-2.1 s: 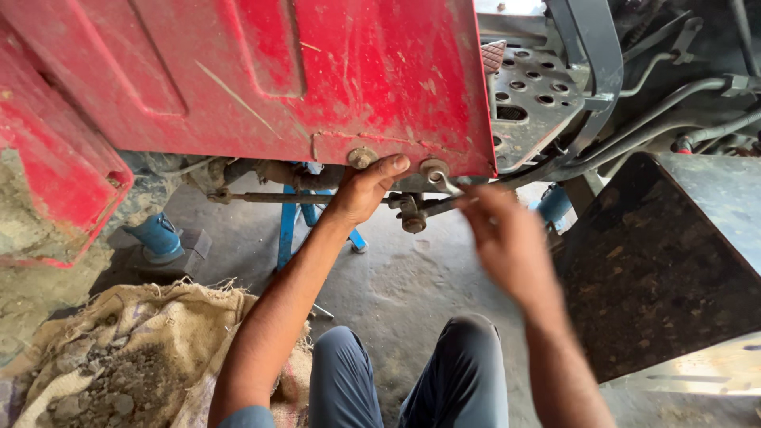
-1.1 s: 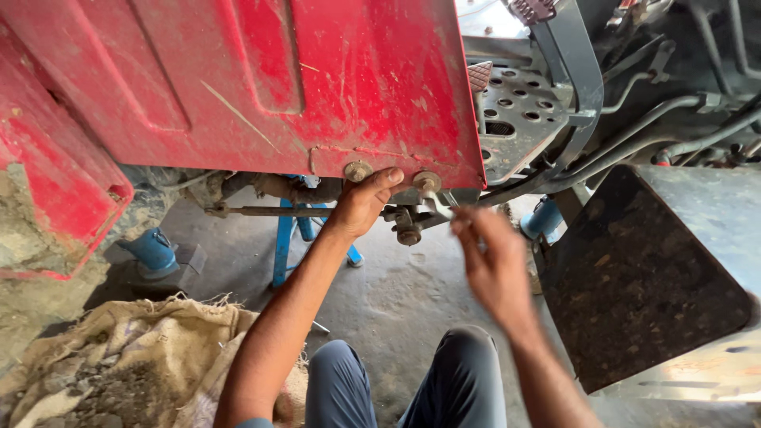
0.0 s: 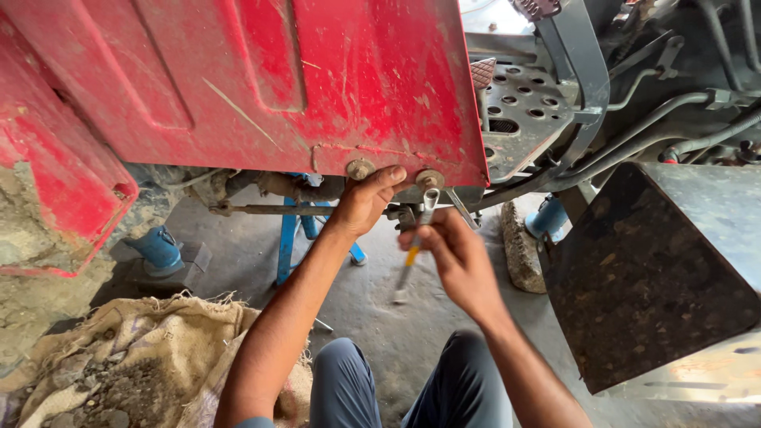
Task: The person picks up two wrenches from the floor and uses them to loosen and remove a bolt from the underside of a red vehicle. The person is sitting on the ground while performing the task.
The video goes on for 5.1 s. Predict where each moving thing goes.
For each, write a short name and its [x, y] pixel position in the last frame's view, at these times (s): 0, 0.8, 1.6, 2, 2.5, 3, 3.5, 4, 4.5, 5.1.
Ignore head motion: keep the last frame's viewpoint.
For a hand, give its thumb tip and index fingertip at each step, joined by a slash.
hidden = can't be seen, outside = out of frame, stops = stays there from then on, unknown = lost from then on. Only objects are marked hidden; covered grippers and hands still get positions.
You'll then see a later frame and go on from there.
ring wrench with yellow band: [415, 246] [427, 247] [434, 242] [421, 236] [418, 249] [479, 215] [406, 229] [395, 221] [456, 243] [433, 231]
left hand: [397, 168]/[403, 158] [401, 164]/[408, 156] [402, 165]/[415, 156] [400, 171]/[416, 156] [399, 168]/[412, 168] [406, 164]/[427, 164] [417, 158]/[441, 154] [415, 162]/[434, 168] [406, 166]/[433, 165] [403, 172]/[418, 175]
right hand: [425, 228]/[421, 226] [433, 227]/[428, 225] [434, 227]/[429, 221] [432, 218]/[427, 210] [430, 225]/[422, 222] [461, 213]/[462, 201] [432, 211]/[426, 211] [418, 204]/[417, 201] [449, 231]/[447, 229] [432, 212]/[430, 221]

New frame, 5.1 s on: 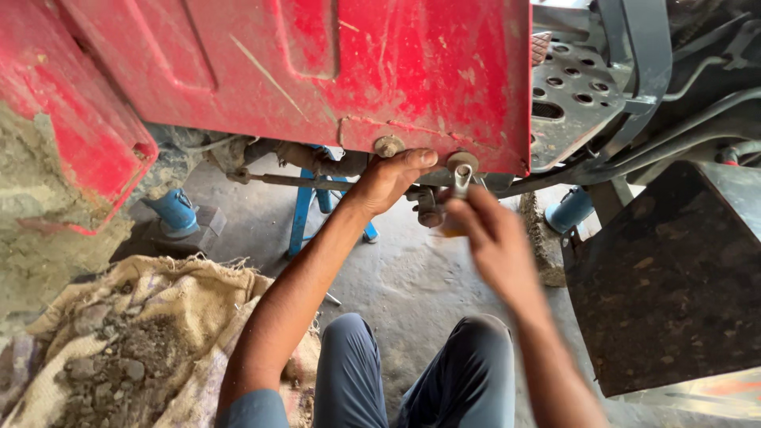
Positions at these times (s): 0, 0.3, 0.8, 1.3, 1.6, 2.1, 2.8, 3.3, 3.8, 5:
ring wrench with yellow band: [455, 216] [490, 223] [397, 211] [506, 218] [509, 213] [441, 239] [431, 219] [461, 235] [422, 220] [424, 229]
plain steel wrench: [482, 185] [481, 190] [480, 210] [481, 206] [481, 204] [447, 203] [404, 201] [389, 196] [393, 188] [394, 189]
left hand: [430, 152]/[445, 156] [430, 150]/[448, 144] [427, 152]/[435, 175] [430, 147]/[452, 139] [428, 144]/[442, 142] [444, 160]/[441, 184] [440, 157]/[444, 163] [423, 170]/[434, 160] [428, 158]/[436, 155] [429, 156]/[436, 153]
right hand: [457, 196]/[454, 205] [476, 215]/[473, 203] [437, 194]/[419, 188] [497, 210]/[499, 205] [494, 212]/[487, 215] [462, 195]/[434, 195] [449, 190]/[432, 198] [458, 209]/[447, 206] [449, 191]/[438, 187] [451, 204]/[438, 200]

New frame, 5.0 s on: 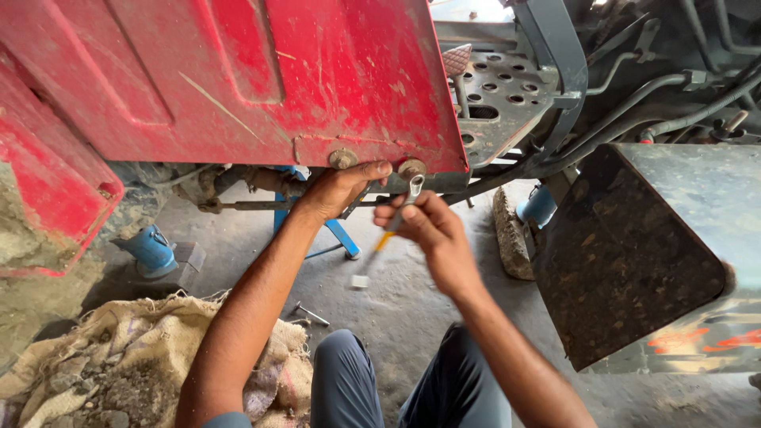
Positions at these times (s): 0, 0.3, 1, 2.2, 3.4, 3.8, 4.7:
ring wrench with yellow band: [388, 233] [380, 227] [381, 227] [435, 223] [376, 225] [427, 233] [425, 230]
right hand: [410, 207]/[398, 204] [404, 203]/[393, 196] [405, 200]/[394, 198] [426, 207]/[420, 198] [404, 198]/[392, 195] [428, 205]/[417, 206] [422, 206]/[414, 204]

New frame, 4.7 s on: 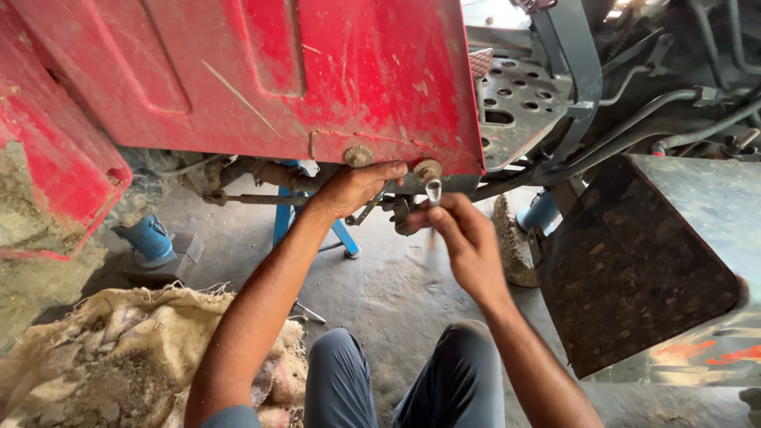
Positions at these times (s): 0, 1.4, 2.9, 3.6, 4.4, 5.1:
ring wrench with yellow band: [434, 232] [454, 213] [418, 223] [475, 220] [415, 249] [389, 251]
plain steel wrench: [371, 204] [375, 207] [374, 211] [399, 192] hidden hidden
left hand: [402, 165]/[408, 156] [398, 167]/[403, 160] [398, 167]/[404, 164] [411, 166]/[418, 168] [430, 205]/[428, 183] [428, 189]/[412, 175]
right hand: [432, 208]/[424, 205] [439, 202]/[436, 192] [425, 200]/[415, 200] [457, 220]/[454, 225] [445, 182]/[441, 206] [423, 170]/[417, 181]

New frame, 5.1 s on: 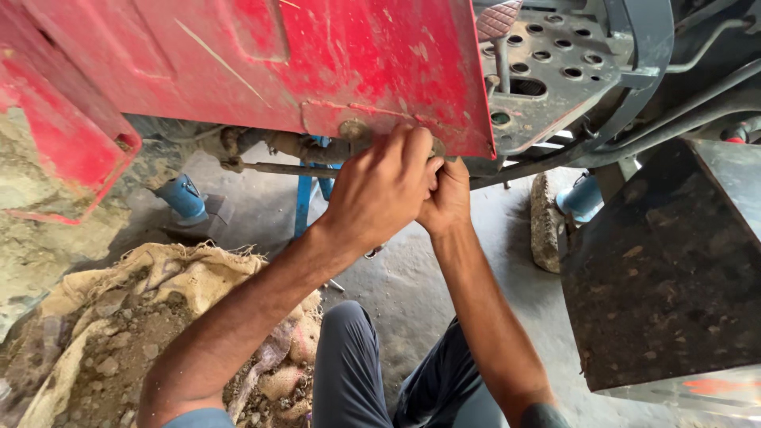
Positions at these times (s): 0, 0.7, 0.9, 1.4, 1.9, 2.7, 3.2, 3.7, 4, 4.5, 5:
ring wrench with yellow band: [398, 228] [413, 212] [391, 234] [400, 225] [394, 236] [424, 211] [441, 260] [452, 266] [454, 269] [451, 272] [461, 265]
plain steel wrench: hidden hidden hidden hidden hidden [413, 223] [443, 249] [453, 255] [452, 258] [450, 258] [464, 254]
rusty bolt with large washer: [434, 147] [436, 147] [442, 144] [438, 147] [436, 146] [407, 169] [405, 228] [413, 239] [419, 242] [426, 243] [442, 238]
left hand: [438, 165]/[419, 148] [436, 168]/[418, 151] [445, 163]/[422, 157] [445, 161]/[416, 147] [443, 163]/[431, 155] [395, 182]/[390, 172] [397, 234]/[398, 233] [407, 238]/[408, 242] [415, 240]/[416, 240] [419, 244]/[420, 236] [433, 238]/[428, 246]
right hand: [442, 141]/[434, 154] [452, 135]/[440, 151] [448, 138]/[438, 145] [446, 148]/[433, 146] [459, 147]/[448, 161] [458, 157]/[445, 167] [435, 229]/[428, 219] [428, 243]/[427, 235] [433, 236]/[433, 254] [436, 233]/[433, 253] [451, 230]/[450, 250]

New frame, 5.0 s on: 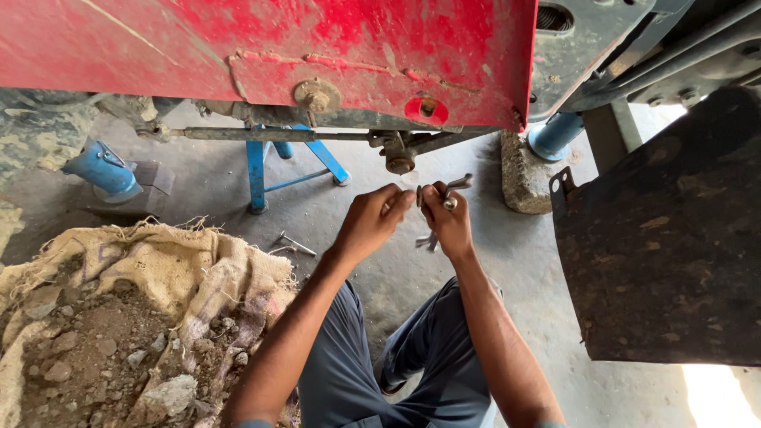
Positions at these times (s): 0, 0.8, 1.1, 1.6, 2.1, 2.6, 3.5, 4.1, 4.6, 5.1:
ring wrench with yellow band: [440, 225] [447, 224] [451, 223] [449, 224] [446, 222] [445, 222] [439, 223] [429, 214] [422, 228] [409, 225]
plain steel wrench: [442, 212] [451, 210] [456, 208] [459, 209] [433, 227] [444, 216] [444, 206] [434, 198] [410, 235] [417, 200]
rusty bolt with large washer: [419, 197] [424, 197] [433, 192] [445, 191] hidden hidden hidden hidden outside outside
left hand: [409, 199]/[403, 207] [419, 197]/[418, 194] [425, 190]/[419, 200] [441, 199]/[453, 187] [589, 63]/[599, 58] [519, 62]/[525, 58] outside outside [741, 69]/outside [422, 241]/[418, 248]
right hand: [427, 187]/[427, 209] [436, 182]/[434, 205] [448, 179]/[438, 201] [455, 180]/[444, 199] [451, 175]/[445, 191] [446, 172]/[443, 190] [434, 163]/[427, 188] [427, 153]/[419, 176] [423, 156]/[414, 171] [413, 174]/[397, 169]

